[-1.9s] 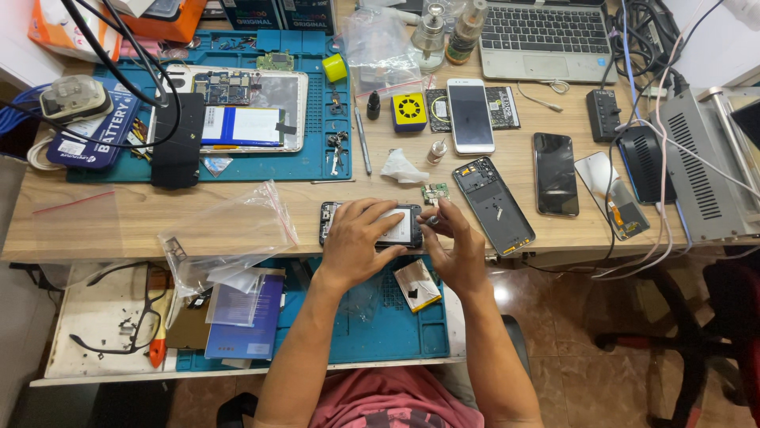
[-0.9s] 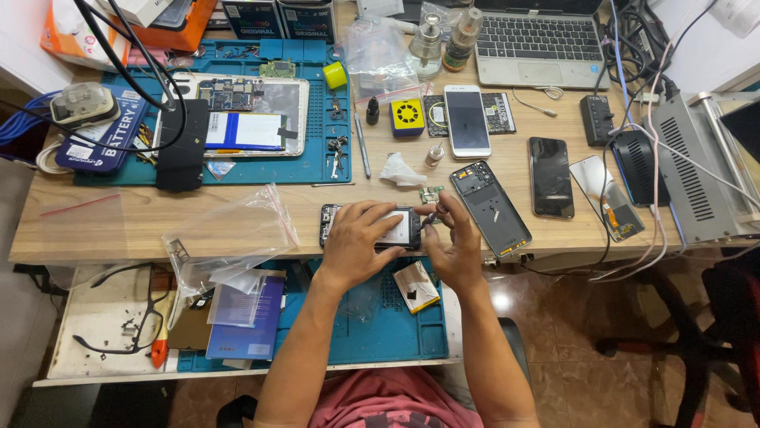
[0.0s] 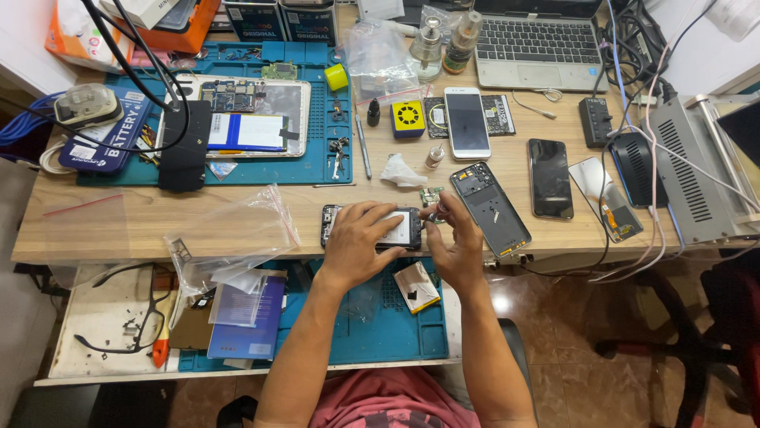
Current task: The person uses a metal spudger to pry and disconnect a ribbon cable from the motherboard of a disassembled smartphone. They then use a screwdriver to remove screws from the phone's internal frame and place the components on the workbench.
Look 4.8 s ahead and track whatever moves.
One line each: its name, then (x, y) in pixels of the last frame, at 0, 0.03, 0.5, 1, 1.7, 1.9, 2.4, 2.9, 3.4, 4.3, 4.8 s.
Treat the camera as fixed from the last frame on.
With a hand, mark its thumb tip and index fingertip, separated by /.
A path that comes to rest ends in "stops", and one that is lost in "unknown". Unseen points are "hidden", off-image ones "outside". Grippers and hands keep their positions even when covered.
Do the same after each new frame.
screwdriver with red cap: (432, 216) (432, 216) (450, 213) (452, 212) (427, 219) (427, 218) (420, 217) (424, 219) (430, 217) (451, 222) (455, 218)
left hand: (402, 251)/(401, 219) (402, 251)/(402, 219) (407, 250)/(401, 215) (409, 229)/(404, 227) stops
right hand: (425, 222)/(442, 191) (423, 222)/(444, 190) (436, 221)/(483, 186) (437, 219)/(488, 188) (419, 226)/(438, 195) (418, 221)/(435, 194) (415, 225)/(424, 197) (417, 225)/(439, 193) (422, 220)/(444, 191) (434, 231)/(480, 195) (449, 230)/(461, 192)

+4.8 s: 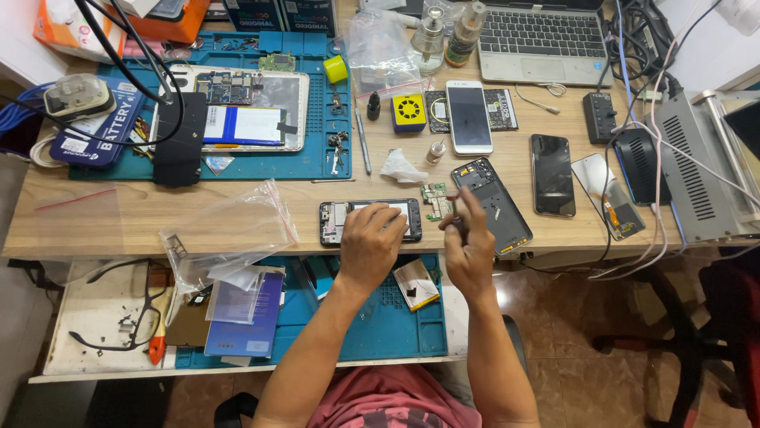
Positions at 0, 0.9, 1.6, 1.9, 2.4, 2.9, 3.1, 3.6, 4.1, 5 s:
opened smartphone with white battery: (370, 221) (374, 221) (371, 223) (370, 223) (371, 223) (371, 224) (371, 222) (371, 223) (381, 228) (394, 272)
screwdriver with red cap: (457, 215) (543, 224) (421, 241) (422, 235) (489, 218) (492, 218) (440, 236) (433, 238) (443, 238) (467, 232)
left hand: (406, 225)/(405, 219) (461, 223)/(460, 184) (402, 243)/(397, 200) (401, 244)/(396, 201) (407, 245)/(393, 202) (407, 244)/(393, 200) (404, 242)/(393, 197) (388, 246)/(383, 197) (400, 252)/(386, 197) (402, 254)/(403, 239)
right hand: (451, 227)/(464, 189) (531, 221)/(549, 210) (412, 242)/(419, 231) (414, 238)/(417, 231) (482, 213)/(482, 215) (479, 211)/(485, 203) (423, 232)/(423, 226) (422, 238)/(421, 227) (423, 233)/(424, 220) (441, 224)/(441, 213)

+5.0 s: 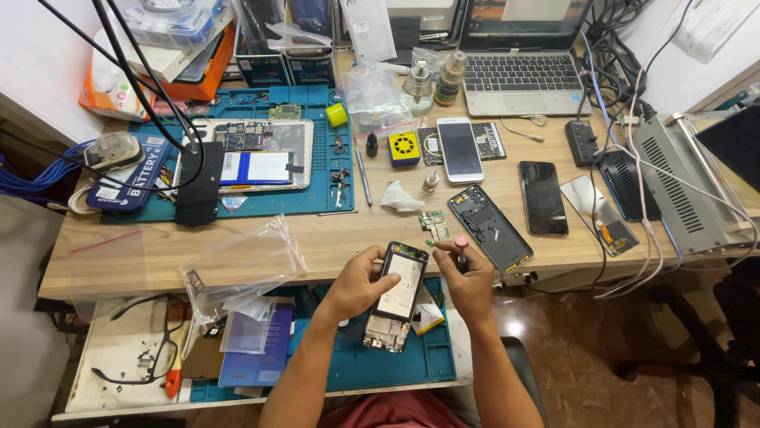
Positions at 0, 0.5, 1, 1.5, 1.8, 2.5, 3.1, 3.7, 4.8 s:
opened smartphone with white battery: (395, 296) (409, 298) (409, 301) (408, 300) (406, 300) (404, 301) (380, 281) (335, 265) (393, 292)
screwdriver with red cap: (461, 256) (442, 260) (451, 249) (444, 260) (427, 277) (460, 254) (464, 240) (387, 201) (379, 198)
metal spudger: (362, 174) (362, 174) (362, 174) (362, 174) (362, 174) (362, 174) (362, 174) (362, 174) (481, 258)
left hand: (402, 279)/(402, 266) (412, 280)/(409, 267) (414, 284)/(414, 272) (413, 282)/(413, 269) (409, 280)/(408, 267) (407, 277)/(408, 260) (372, 260)/(369, 236) (320, 243)/(317, 227) (385, 271)/(383, 234)
right hand: (436, 249)/(435, 239) (422, 261)/(410, 252) (429, 257)/(417, 252) (422, 265)/(412, 261) (420, 268)/(410, 259) (439, 256)/(435, 243) (458, 253)/(448, 230) (388, 222)/(396, 218) (457, 246)/(458, 245)

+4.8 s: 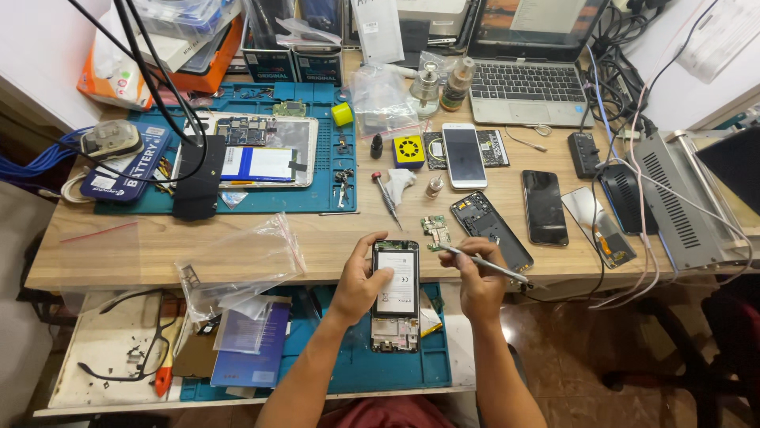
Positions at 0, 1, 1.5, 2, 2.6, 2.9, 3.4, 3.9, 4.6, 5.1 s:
opened smartphone with white battery: (395, 295) (413, 296) (414, 297) (409, 299) (402, 308) (401, 309) (404, 306) (406, 302) stops
metal spudger: (487, 264) (467, 269) (463, 269) (473, 270) (493, 268) (492, 267) (488, 269) (486, 271) (479, 280) (472, 283)
left hand: (389, 274)/(388, 236) (402, 274)/(396, 244) (404, 273)/(398, 243) (397, 276)/(395, 246) (401, 279)/(402, 248) (401, 278)/(402, 248) (403, 278)/(402, 248) (401, 273)/(396, 247) stops
right hand: (463, 252)/(464, 250) (440, 260)/(441, 256) (437, 259)/(438, 253) (451, 260)/(449, 254) (481, 257)/(474, 256) (481, 257)/(472, 257) (475, 258)/(470, 257) (464, 258)/(459, 257) (453, 263)/(447, 260) (449, 266)/(445, 263)

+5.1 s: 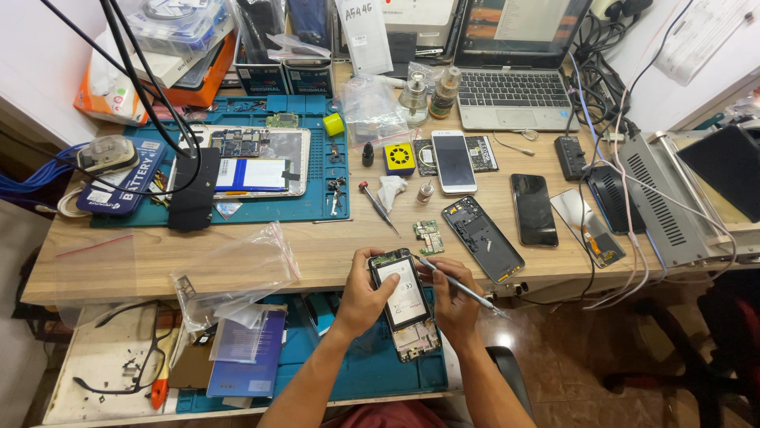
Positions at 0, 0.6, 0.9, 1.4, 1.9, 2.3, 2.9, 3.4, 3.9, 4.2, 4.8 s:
opened smartphone with white battery: (404, 304) (398, 303) (363, 294) (368, 294) (371, 303) (378, 313) stops
metal spudger: (461, 285) (472, 285) (436, 236) (394, 236) stops
small clear dropper bottle: (425, 193) (425, 193) (425, 193) (425, 193) (431, 214) (430, 271) (429, 269) (428, 270) (427, 270) (426, 269) (423, 265)
left hand: (393, 276)/(384, 254) (393, 279)/(384, 249) (356, 261)/(349, 236) (363, 264)/(357, 238) (372, 274)/(370, 248) (385, 284)/(387, 256) (388, 285)/(390, 259) stops
right hand: (439, 270)/(435, 267) (450, 268)/(442, 265) (413, 255)/(425, 241) (405, 233)/(422, 228) (417, 221)/(424, 203) (436, 278)/(433, 259) (444, 277)/(433, 263) (444, 276)/(431, 263) (443, 275)/(431, 265) (442, 274)/(432, 266) (436, 270)/(423, 264)

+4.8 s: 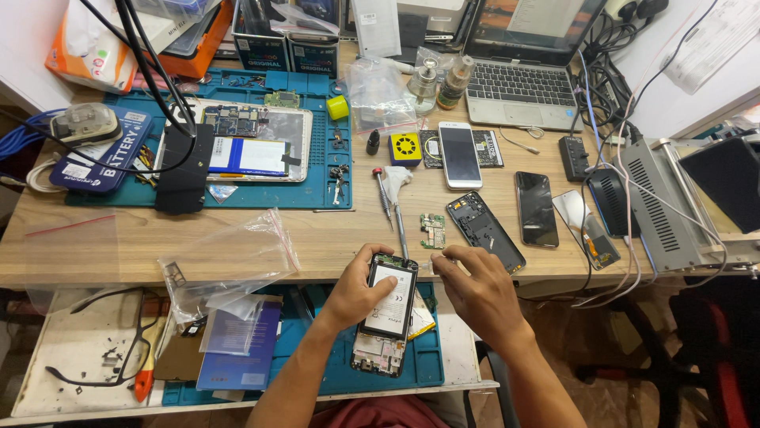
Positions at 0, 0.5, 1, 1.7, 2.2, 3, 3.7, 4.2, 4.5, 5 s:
opened smartphone with white battery: (385, 314) (386, 315) (386, 316) (385, 316) (376, 308) (367, 292) (371, 296) (382, 309) stops
metal spudger: (401, 229) (401, 229) (401, 229) (401, 229) (401, 229) (401, 229) (448, 267) (478, 281) stops
small clear dropper bottle: (433, 264) (421, 264) (414, 261) (422, 256) (460, 232) (424, 192) stops
left hand: (394, 286)/(397, 257) (400, 288)/(400, 257) (401, 290)/(401, 259) (397, 283)/(396, 253) (379, 276)/(382, 248) (363, 260)/(358, 232) (369, 266)/(365, 240) (383, 276)/(379, 252) (389, 282)/(384, 258) (393, 280)/(389, 256)
right hand: (444, 269)/(432, 262) (438, 272)/(418, 269) (419, 270)/(404, 252) (424, 268)/(414, 240) (448, 235)/(463, 220) (409, 232)/(419, 218) (449, 289)/(446, 277) (462, 277)/(442, 264) (440, 280)/(439, 271) (438, 270)/(434, 261)

